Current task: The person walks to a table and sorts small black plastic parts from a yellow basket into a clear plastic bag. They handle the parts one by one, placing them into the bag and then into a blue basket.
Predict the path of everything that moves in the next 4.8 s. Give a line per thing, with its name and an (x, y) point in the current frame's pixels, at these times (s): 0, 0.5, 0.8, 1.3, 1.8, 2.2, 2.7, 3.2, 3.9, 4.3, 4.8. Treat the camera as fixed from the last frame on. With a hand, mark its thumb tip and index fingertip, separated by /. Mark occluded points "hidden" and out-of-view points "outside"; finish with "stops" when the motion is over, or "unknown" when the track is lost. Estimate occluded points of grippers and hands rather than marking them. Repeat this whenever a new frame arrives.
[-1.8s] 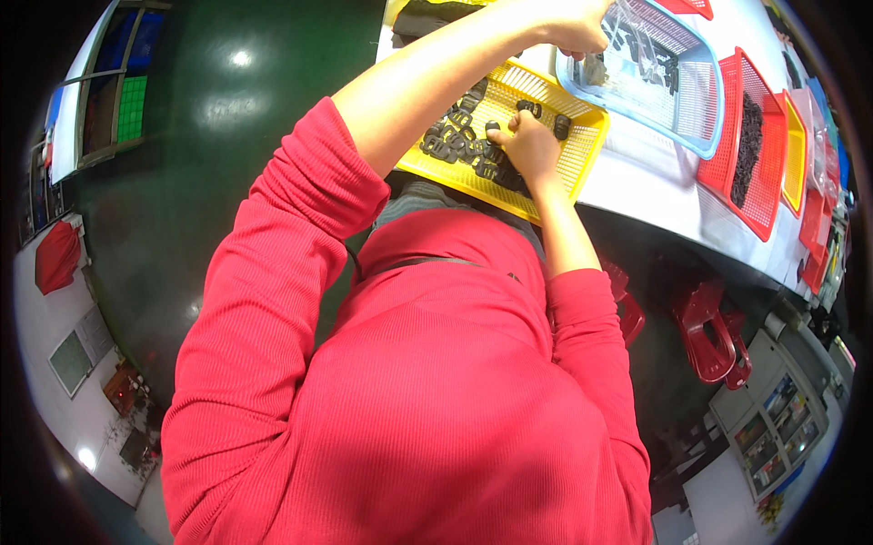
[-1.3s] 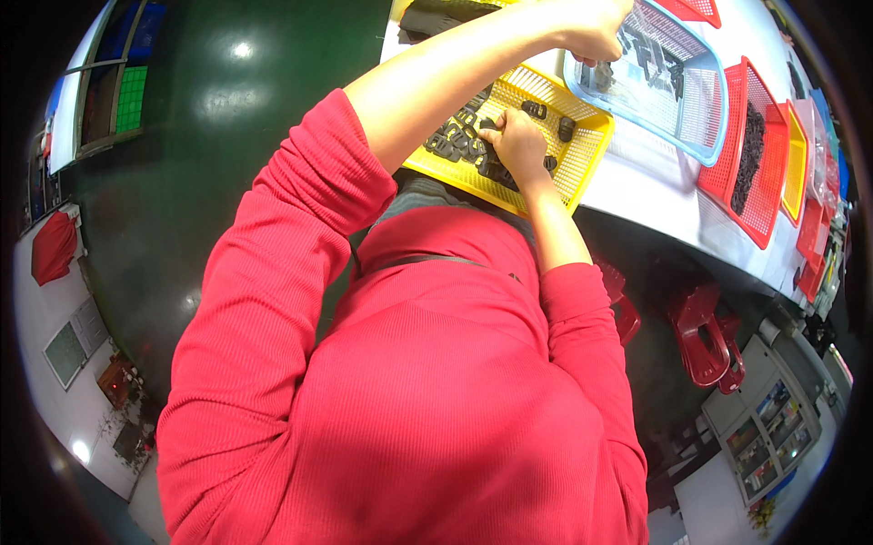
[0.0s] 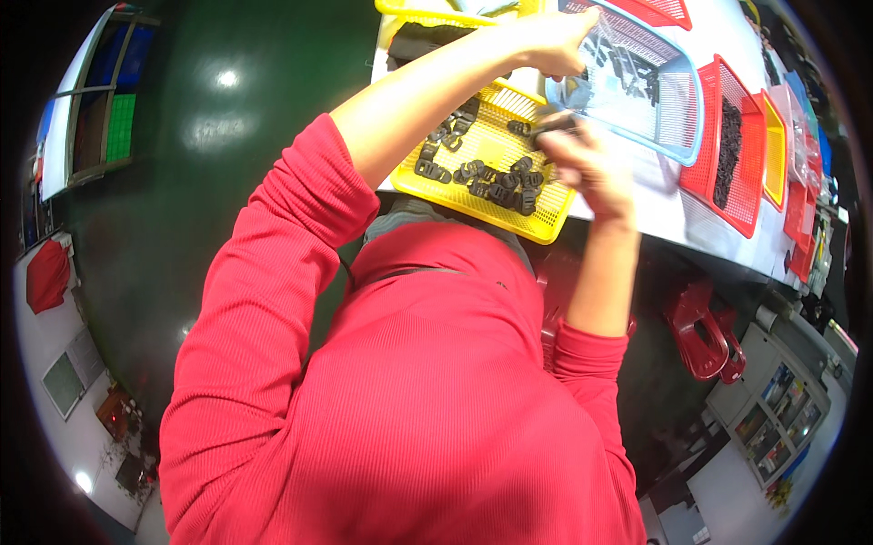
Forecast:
clear plastic bag with white label: (578, 79) (593, 95) (585, 82) (585, 85) (586, 86) (588, 86) (585, 83) (585, 85) (608, 84) (589, 87) (589, 86)
handful of black plastic buckles: (518, 174) (518, 174) (518, 174) (511, 174) (512, 174) (505, 173) (527, 153) (487, 169) (637, 67) hidden hidden
left hand: (571, 58)/(581, 47) (592, 79)/(600, 62) (582, 59)/(592, 40) (585, 55)/(593, 33) (589, 58)/(592, 40) (585, 56)/(593, 38) (587, 52)/(598, 38) (583, 57)/(598, 41) (601, 74)/(609, 60) (587, 62)/(593, 60) (583, 60)/(593, 58)
right hand: (546, 137)/(542, 133) (593, 66)/(604, 56) (543, 143)/(545, 124) (504, 187)/(512, 161) (505, 185)/(517, 161) (500, 188)/(506, 172) (509, 154)/(504, 153) (484, 179)/(481, 162) (622, 69)/(628, 65) (556, 147)/(561, 120) (523, 207)/(523, 187)

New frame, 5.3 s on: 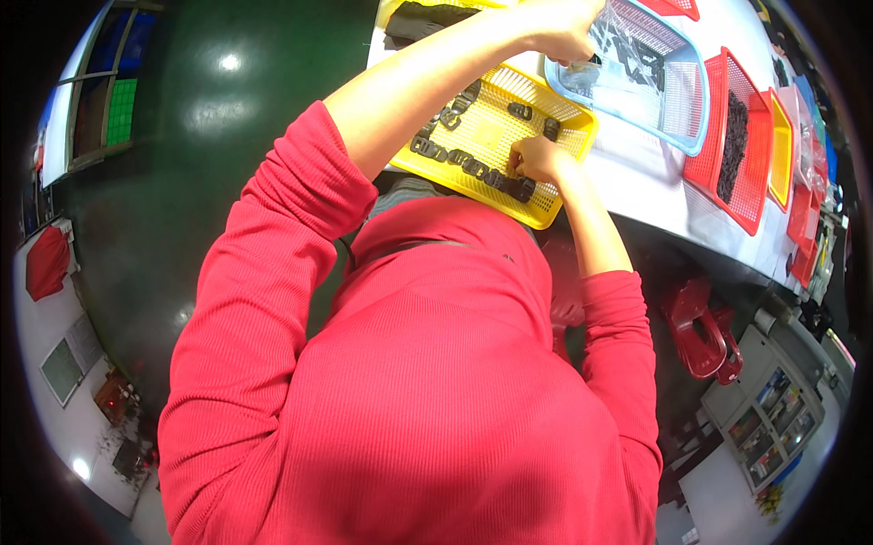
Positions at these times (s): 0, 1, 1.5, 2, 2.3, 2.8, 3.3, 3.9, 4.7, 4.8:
handful of black plastic buckles: (520, 162) (526, 131) (490, 159) (504, 158) (636, 75) hidden hidden hidden hidden hidden
handful of black plastic buckles: hidden hidden hidden hidden (510, 164) (510, 164) (507, 166) (510, 167) (503, 142) (484, 154)
left hand: (582, 42)/(593, 38) (583, 38)/(595, 30) (585, 38)/(595, 37) (590, 40)/(601, 36) (586, 44)/(601, 32) (599, 57)/(615, 40) (573, 43)/(580, 36) (577, 46)/(591, 31) (577, 45)/(586, 38) (577, 47)/(587, 40)
right hand: (520, 174)/(517, 163) (530, 107)/(527, 121) (480, 167)/(482, 158) (491, 172)/(492, 161) (634, 90)/(626, 75) (588, 62)/(600, 48) (509, 181)/(521, 154) (503, 180)/(515, 166) (484, 156)/(482, 146) (476, 168)/(469, 147)

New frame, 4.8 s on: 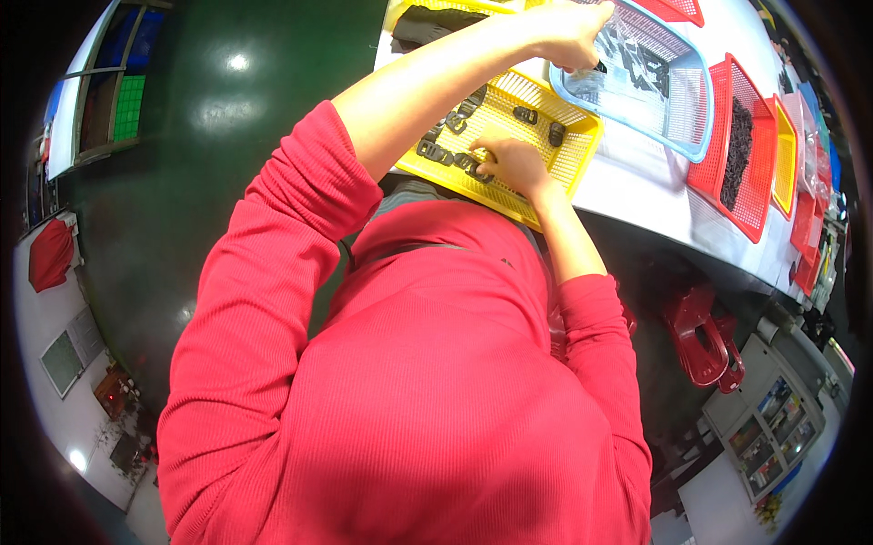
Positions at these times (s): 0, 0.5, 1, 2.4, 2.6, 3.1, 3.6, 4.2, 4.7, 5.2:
handful of black plastic buckles: (490, 158) (485, 160) (613, 54) hidden hidden hidden hidden hidden hidden hidden
handful of black plastic buckles: hidden hidden hidden hidden hidden (509, 148) (502, 162) (530, 147) (526, 148) (555, 139)
left hand: (583, 53)/(593, 46) (586, 52)/(606, 43) (607, 52)/(626, 38) (510, 97)/(512, 82) (524, 123)/(522, 106) (526, 122)/(521, 107) (522, 119)/(525, 108) (478, 98)/(470, 82) (479, 99)/(480, 89) (560, 84)/(563, 63)
right hand: (481, 172)/(475, 151) (482, 167)/(485, 155) (602, 54)/(613, 44) (534, 168)/(536, 162) (528, 174)/(531, 168) (493, 166)/(505, 152) (503, 162)/(509, 154) (538, 124)/(530, 134) (535, 127)/(524, 132) (566, 109)/(550, 112)

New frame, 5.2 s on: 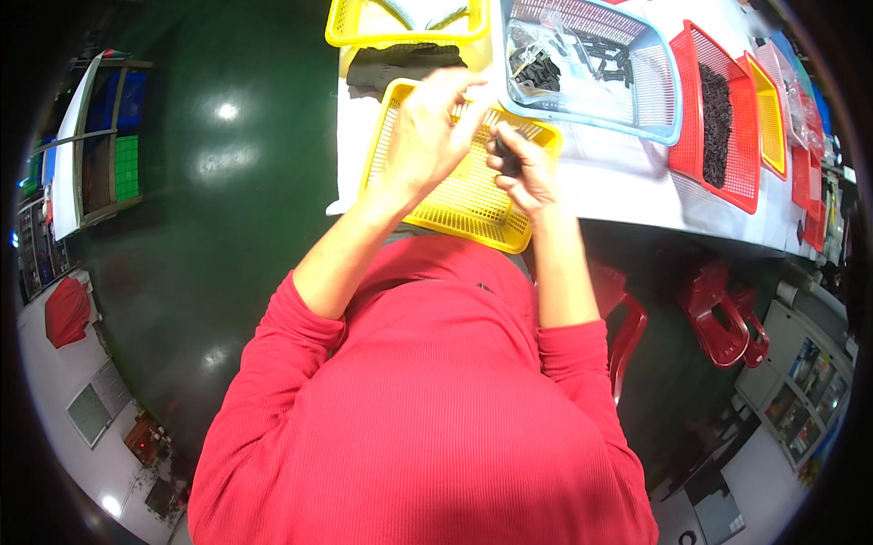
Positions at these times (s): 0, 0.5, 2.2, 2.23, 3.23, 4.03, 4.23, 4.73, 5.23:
clear plastic bag with white label: (537, 63) (545, 77) (543, 64) (543, 64) (543, 64) (543, 64) (580, 73) (545, 72) (545, 72)
handful of black plastic buckles: (507, 157) (546, 51) hidden hidden hidden hidden hidden hidden hidden
handful of black plastic buckles: hidden hidden (486, 164) (487, 164) (489, 164) (522, 177) (657, 129) hidden hidden
handful of black plastic buckles: hidden hidden hidden hidden hidden hidden hidden (413, 156) (442, 153)
left hand: (492, 105)/(492, 82) (528, 27)/(519, 7) (418, 133)/(416, 128) (419, 133)/(417, 127) (428, 145)/(411, 132) (566, 111)/(568, 90) (589, 56)/(606, 34) (440, 81)/(444, 70) (423, 164)/(426, 130)
right hand: (511, 125)/(499, 130) (537, 44)/(547, 36) (491, 140)/(479, 148) (493, 140)/(480, 148) (495, 134)/(479, 146) (525, 142)/(512, 151) (647, 83)/(628, 94) (580, 55)/(585, 47) (475, 169)/(475, 159)

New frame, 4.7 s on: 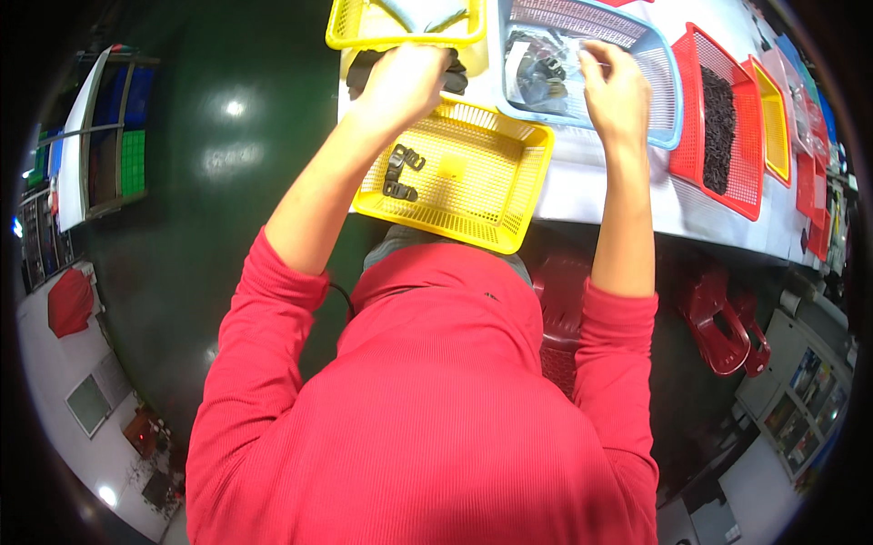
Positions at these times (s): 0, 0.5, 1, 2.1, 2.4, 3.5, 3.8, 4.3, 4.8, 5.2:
clear plastic bag with white label: (542, 71) (542, 71) (542, 71) (542, 71) (542, 71) (542, 71) (542, 71) (542, 71) (583, 69) (544, 88)
handful of black plastic buckles: (408, 158) (437, 156) (468, 154) (454, 171) (462, 171) (453, 185) (450, 180) (455, 183) (632, 123) hidden
small bunch of black plastic buckles: hidden hidden hidden (401, 191) (408, 194) (411, 169) (403, 165) hidden hidden hidden
left hand: (435, 84)/(439, 73) (420, 166)/(423, 132) (412, 171)/(416, 152) (402, 152)/(402, 138) (407, 174)/(412, 159) (409, 175)/(408, 173) (407, 171)/(407, 174) (457, 173)/(459, 149) (600, 85)/(591, 41) (605, 52)/(609, 32)
right hand: (574, 58)/(580, 49) (471, 171)/(470, 162) (478, 160)/(481, 142) (474, 141)/(452, 154) (482, 143)/(460, 155) (442, 159)/(443, 164) (453, 145)/(439, 161) (475, 141)/(451, 151) (613, 98)/(605, 98) (571, 33)/(559, 43)

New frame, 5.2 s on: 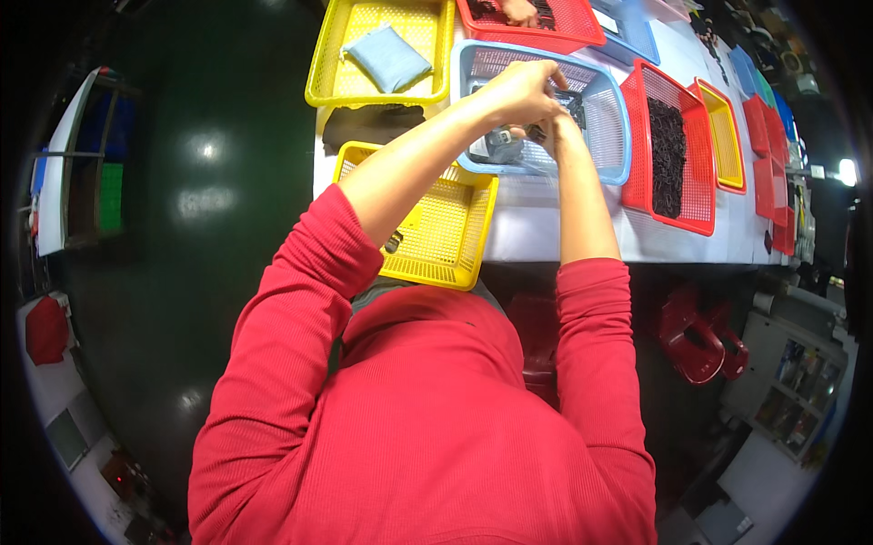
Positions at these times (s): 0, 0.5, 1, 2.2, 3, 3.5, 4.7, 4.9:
clear plastic bag with white label: (502, 140) (511, 133) (524, 130) (526, 135) (506, 133) (497, 137) (594, 110) (622, 116)
pair of black plastic buckles: (393, 241) (393, 241) (393, 241) (413, 238) (390, 230) (387, 222) (660, 13) (695, 74)
left hand: (555, 107)/(558, 87) (435, 118)/(434, 109) (373, 227)/(372, 221) (406, 244)/(407, 234) (391, 233)/(396, 230) (389, 225)/(390, 221) (653, 18)/(662, 10) (688, 85)/(694, 80)
right hand: (526, 89)/(515, 99) (551, 150)/(551, 150) (578, 166)/(578, 166) (590, 172)/(593, 170) (606, 160)/(610, 154) (557, 163)/(568, 163) (684, 60)/(678, 62) (714, 69)/(709, 71)

